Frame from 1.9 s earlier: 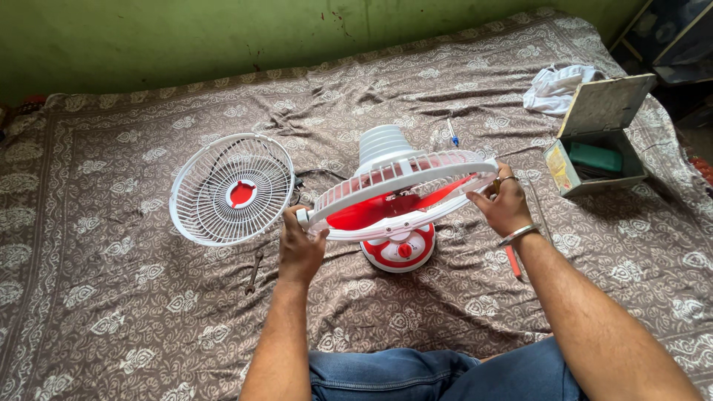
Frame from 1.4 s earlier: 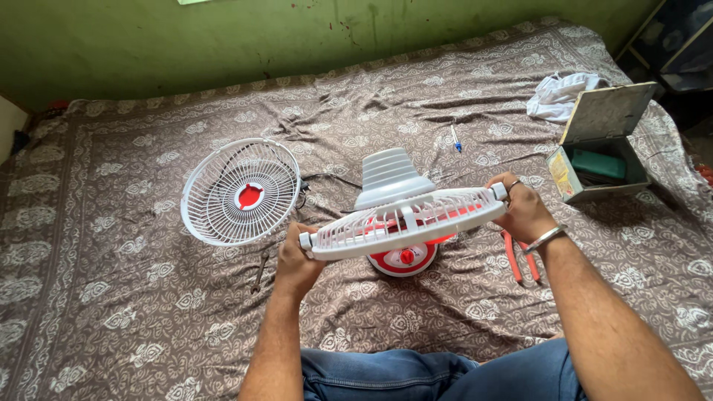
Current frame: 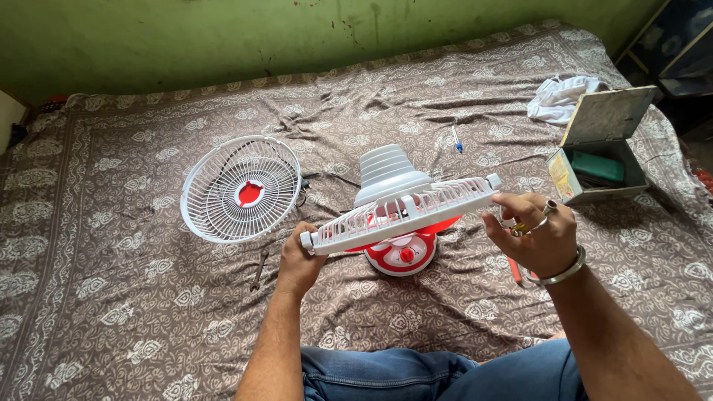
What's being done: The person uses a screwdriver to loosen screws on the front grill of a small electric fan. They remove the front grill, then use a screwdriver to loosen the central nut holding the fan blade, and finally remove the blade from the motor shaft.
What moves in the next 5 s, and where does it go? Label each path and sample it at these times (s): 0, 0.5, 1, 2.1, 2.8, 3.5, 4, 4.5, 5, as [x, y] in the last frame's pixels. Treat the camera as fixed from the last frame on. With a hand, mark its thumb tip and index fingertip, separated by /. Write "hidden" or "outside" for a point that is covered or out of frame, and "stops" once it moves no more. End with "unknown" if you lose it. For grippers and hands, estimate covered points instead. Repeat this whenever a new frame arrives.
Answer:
small yellow screwdriver: [517, 228] [491, 244] [479, 252] [431, 282] [449, 238] [407, 263] [404, 263] [414, 273] [435, 283]
right hand: [483, 215]/[500, 199] [473, 222]/[474, 209] [464, 227]/[470, 224] [421, 261]/[426, 253] [421, 238]/[426, 229] [384, 268]/[387, 240] [384, 269]/[386, 241] [395, 276]/[409, 231] [436, 289]/[436, 286]

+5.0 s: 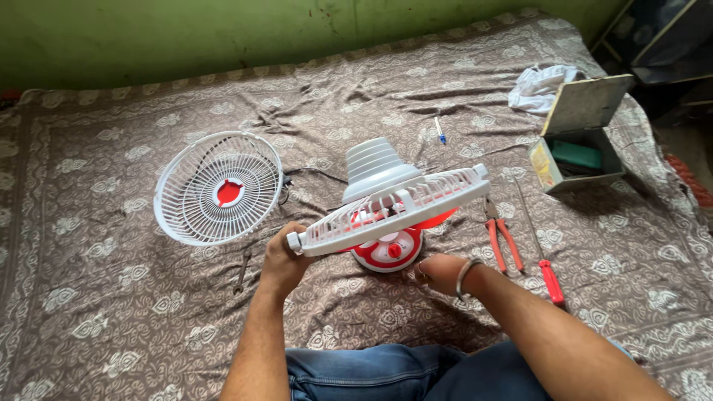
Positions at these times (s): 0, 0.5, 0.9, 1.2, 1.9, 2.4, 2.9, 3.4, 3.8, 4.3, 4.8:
small yellow screwdriver: [421, 276] [434, 266] stops
long red-handled screwdriver: [539, 250] [539, 250] [539, 250] [539, 250] [539, 250] [523, 255] [550, 246] [626, 233] [600, 310] [514, 278] [522, 270]
right hand: [421, 281]/[421, 278] [484, 231]/[492, 237] [516, 253]/[545, 230] [518, 260]/[533, 244] [439, 267]/[439, 257] [490, 240]/[498, 233] [542, 250]/[549, 241] [646, 298]/[679, 287] [645, 353]/[658, 311] [639, 371]/[591, 302] [677, 374]/[582, 288]

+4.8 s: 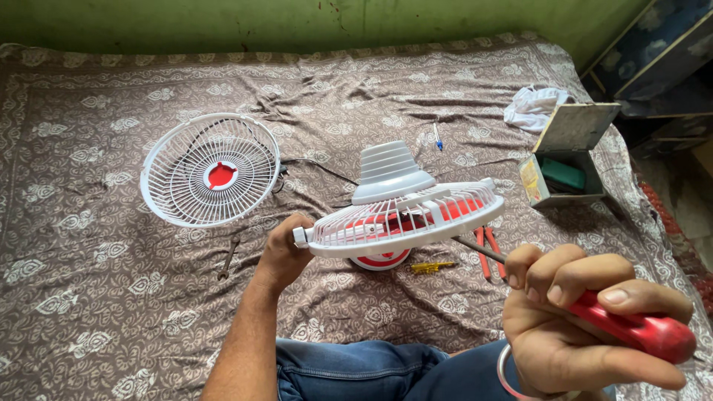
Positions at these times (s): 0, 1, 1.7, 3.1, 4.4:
long red-handled screwdriver: [540, 280] [524, 280] [521, 283] [530, 287] [534, 293]
left hand: [324, 242]/[315, 236] [323, 242]/[316, 236] [324, 241]/[316, 236] [324, 242]/[317, 236] [391, 250]/[383, 213]
right hand: [684, 389]/[595, 302] [645, 373]/[588, 290] [636, 382]/[577, 296] [692, 388]/[556, 319] [682, 366]/[551, 321]

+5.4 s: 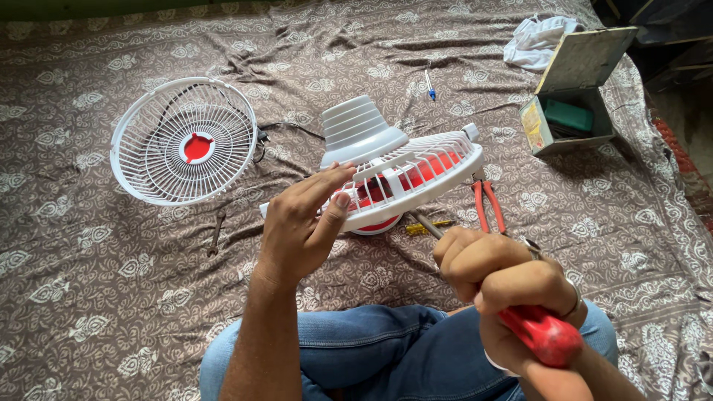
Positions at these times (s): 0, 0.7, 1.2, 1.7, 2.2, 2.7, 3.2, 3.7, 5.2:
long red-handled screwdriver: [474, 270] [511, 262] [524, 256] [515, 254] [506, 257] [503, 249] [479, 261] stops
right hand: [547, 372]/[485, 302] [664, 354]/[528, 303] [701, 354]/[552, 297] [670, 361]/[544, 265] [656, 372]/[530, 266] [650, 368]/[530, 255] [592, 389]/[491, 285] [603, 393]/[497, 293] [580, 376]/[492, 279]

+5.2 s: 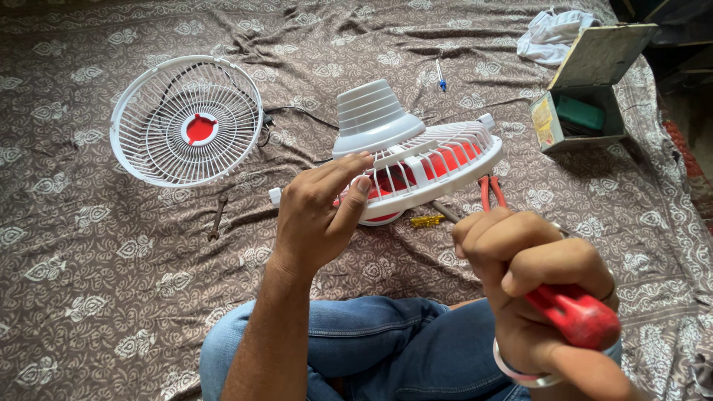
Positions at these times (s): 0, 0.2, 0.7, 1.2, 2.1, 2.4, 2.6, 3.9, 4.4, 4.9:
long red-handled screwdriver: [499, 261] [503, 258] [517, 249] [509, 249] [532, 268] [572, 254] [580, 263] [548, 253] [559, 246] [557, 245]
left hand: [364, 179]/[369, 162] [366, 178]/[371, 161] [401, 230]/[372, 156] [402, 226]/[372, 157] [404, 216]/[368, 147] [374, 205]/[363, 151] [365, 201]/[364, 150] [382, 192]/[372, 154] stops
right hand: [607, 377]/[511, 274] [628, 383]/[510, 267] [629, 358]/[564, 285] [614, 330]/[537, 294] [692, 375]/[588, 319] outside/[622, 301] outside/[645, 315] outside/[605, 286] outside/[617, 273] outside/[616, 269]

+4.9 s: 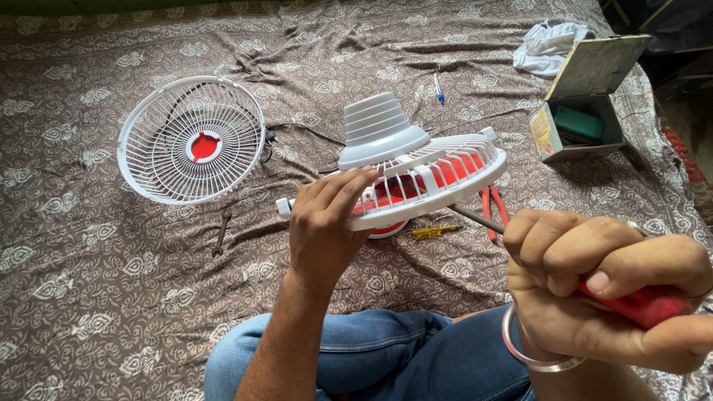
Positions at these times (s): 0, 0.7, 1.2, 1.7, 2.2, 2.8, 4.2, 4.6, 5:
long red-handled screwdriver: [549, 255] [512, 255] [501, 264] [511, 258] [517, 266] [518, 265] [516, 256] [506, 262] [510, 258]
right hand: outside/[607, 278] [646, 347]/[553, 279] [615, 372]/[522, 306] [627, 364]/[539, 281] [577, 342]/[533, 316] [587, 339]/[549, 314] [608, 336]/[533, 306] [565, 334]/[513, 307] [576, 328]/[518, 305]

